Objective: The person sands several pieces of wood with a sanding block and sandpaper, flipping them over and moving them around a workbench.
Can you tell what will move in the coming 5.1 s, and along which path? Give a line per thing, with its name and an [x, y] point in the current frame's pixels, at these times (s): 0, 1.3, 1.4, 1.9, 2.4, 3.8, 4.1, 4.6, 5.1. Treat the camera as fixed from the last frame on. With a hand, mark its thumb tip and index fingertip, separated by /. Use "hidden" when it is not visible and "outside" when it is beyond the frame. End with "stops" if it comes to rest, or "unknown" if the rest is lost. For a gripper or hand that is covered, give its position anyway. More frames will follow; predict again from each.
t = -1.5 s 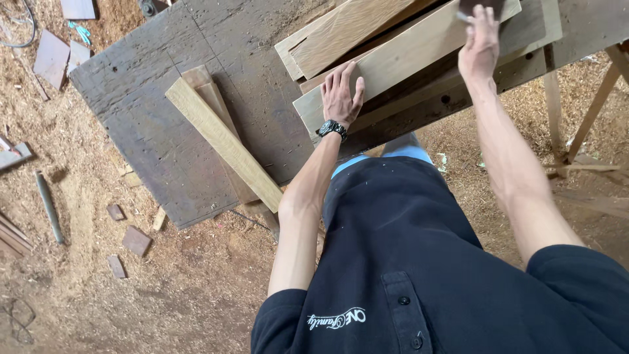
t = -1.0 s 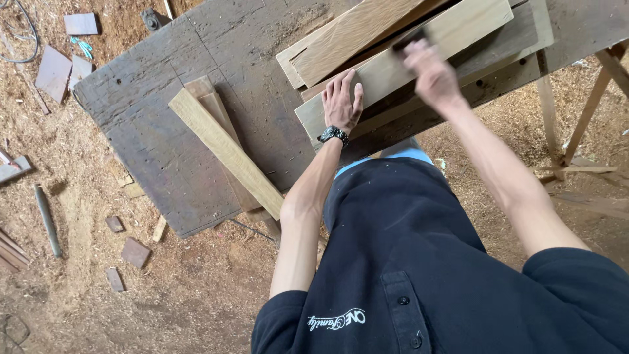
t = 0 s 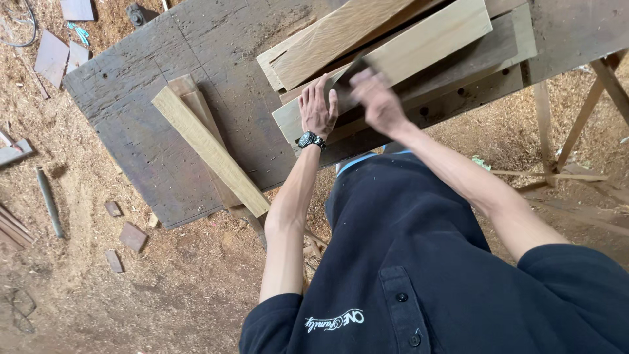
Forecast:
dark brown sanding block: [355, 76] [390, 85] [384, 87] [434, 68] [407, 72] [312, 99] [384, 66] [441, 56] [340, 99]
pale smooth wooden plank: [384, 65] [384, 79] [383, 80] [371, 83] stops
left hand: [332, 94]/[324, 77] [329, 90]/[328, 83] [338, 91]/[332, 78] [415, 95]/[426, 76] [392, 93]/[400, 83] [314, 121]/[318, 114] [382, 91]/[388, 84] [440, 77]/[451, 64] [343, 123]/[348, 114]
right hand: [376, 92]/[363, 91] [410, 95]/[395, 100] [405, 100]/[392, 104] [463, 60]/[446, 67] [409, 102]/[410, 67] [327, 117]/[313, 103] [396, 86]/[381, 73] [454, 79]/[437, 66] [365, 115]/[338, 107]

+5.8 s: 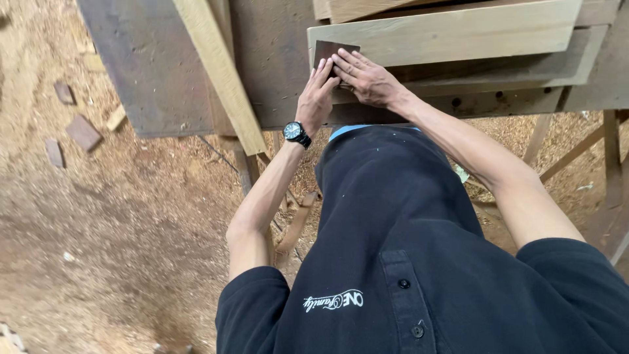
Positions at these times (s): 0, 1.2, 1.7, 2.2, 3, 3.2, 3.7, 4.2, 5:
dark brown sanding block: [335, 60] [499, 41] [352, 30] [396, 15] [392, 42] [454, 39] [452, 42] [509, 4] outside
pale smooth wooden plank: [444, 37] [444, 37] [444, 37] [426, 22] [420, 45] [418, 47] [429, 47] [431, 41] [428, 40]
left hand: [330, 86]/[337, 79] [463, 67]/[483, 60] [342, 57]/[349, 52] [345, 60]/[349, 38] [339, 41]/[338, 38] [336, 40]/[336, 38] [359, 65]/[357, 40] [363, 70]/[359, 44] [391, 62]/[410, 39]
right hand: [353, 79]/[335, 63] [491, 72]/[494, 50] [356, 60]/[351, 36] [406, 36]/[401, 24] [382, 69]/[386, 68] [441, 62]/[447, 69] [429, 64]/[433, 69] [485, 24]/[489, 34] [491, 13]/[490, 30]

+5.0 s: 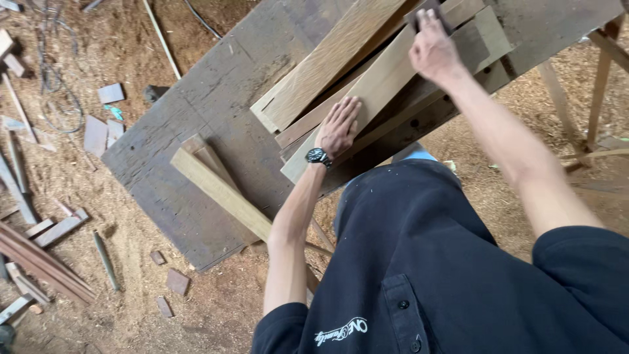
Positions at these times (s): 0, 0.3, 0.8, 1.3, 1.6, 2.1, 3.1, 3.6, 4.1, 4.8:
dark brown sanding block: [428, 19] [376, 92] [394, 59] [437, 13] [370, 82] [385, 67] [406, 77] [389, 106] [397, 112] [382, 126]
pale smooth wooden plank: [371, 92] [376, 87] [380, 79] [378, 81] [371, 84] [376, 85] [377, 105] [379, 104] [388, 110] [378, 120]
left hand: [352, 123]/[356, 101] [364, 128]/[361, 100] [363, 127]/[363, 97] [364, 126]/[363, 96] [362, 126]/[361, 97] [364, 125]/[366, 94] [372, 131]/[357, 94] [373, 131]/[362, 95] [384, 132]/[371, 96] [356, 134]/[360, 105]
right hand: [412, 44]/[421, 53] [381, 109]/[383, 104] [392, 79]/[400, 88] [419, 34]/[421, 47] [371, 97]/[378, 102] [378, 85]/[380, 89] [394, 91]/[398, 87] [378, 122]/[380, 118] [384, 117]/[387, 118] [370, 139]/[372, 133]

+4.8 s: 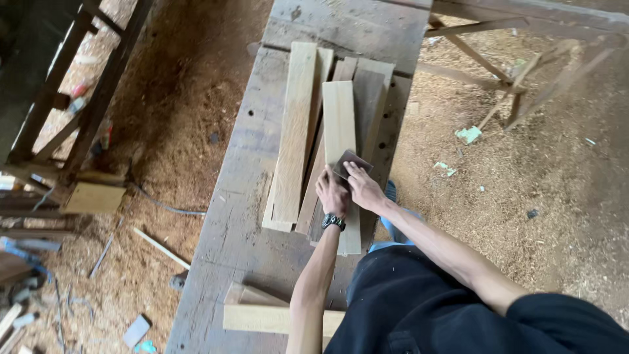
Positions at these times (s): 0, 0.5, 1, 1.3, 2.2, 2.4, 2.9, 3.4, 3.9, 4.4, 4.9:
dark brown sanding block: [352, 166] [353, 179] [357, 154] [355, 192] [342, 151] [343, 168] [338, 134] [336, 141] [352, 165] [344, 120] [350, 92]
left hand: [339, 186]/[325, 166] [335, 190]/[325, 171] [332, 191]/[326, 172] [334, 192]/[326, 174] [333, 191]/[327, 173] [333, 192]/[325, 173] [331, 190]/[321, 172] [340, 184]/[320, 170] [347, 186]/[324, 170] [350, 186]/[340, 167] [350, 189]/[341, 169]
right hand: [352, 181]/[350, 176] [356, 195]/[352, 189] [354, 176]/[354, 175] [358, 210]/[354, 202] [339, 169]/[341, 171] [346, 185]/[344, 181] [336, 153]/[337, 151] [339, 158]/[341, 160] [351, 182]/[352, 182] [340, 136]/[345, 143] [346, 107]/[349, 111]

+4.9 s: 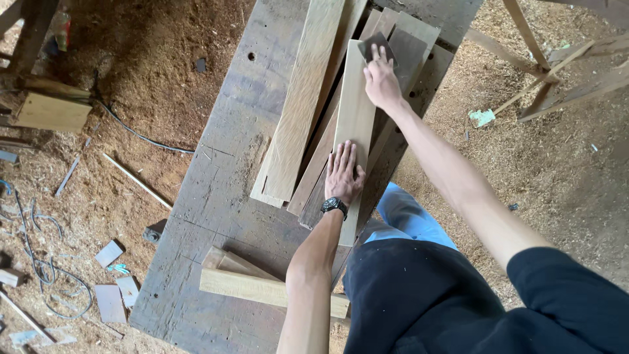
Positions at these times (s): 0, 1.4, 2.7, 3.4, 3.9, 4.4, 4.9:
dark brown sanding block: [376, 50] [371, 78] [374, 113] [380, 103] [376, 52] [367, 49] [359, 107]
right hand: [368, 70]/[369, 74] [366, 98]/[369, 104] [368, 130]/[369, 134] [370, 120]/[374, 115] [366, 72]/[368, 79] [357, 70]/[359, 73] [355, 126]/[357, 133]

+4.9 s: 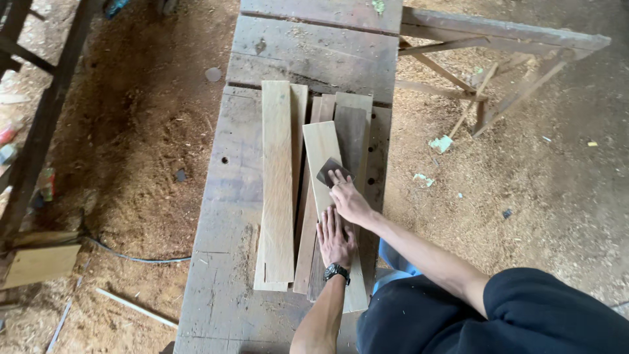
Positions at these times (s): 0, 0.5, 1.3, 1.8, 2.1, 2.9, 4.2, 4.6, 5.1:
dark brown sanding block: [333, 173] [328, 148] [328, 178] [315, 123] [333, 187] [322, 191] [318, 184] [309, 186] [306, 154]
right hand: [333, 190]/[336, 196] [326, 164]/[328, 165] [330, 193]/[337, 198] [317, 142]/[318, 144] [341, 205]/[346, 206] [333, 200]/[333, 199] [332, 189]/[332, 189] [317, 195]/[319, 198] [313, 168]/[310, 170]

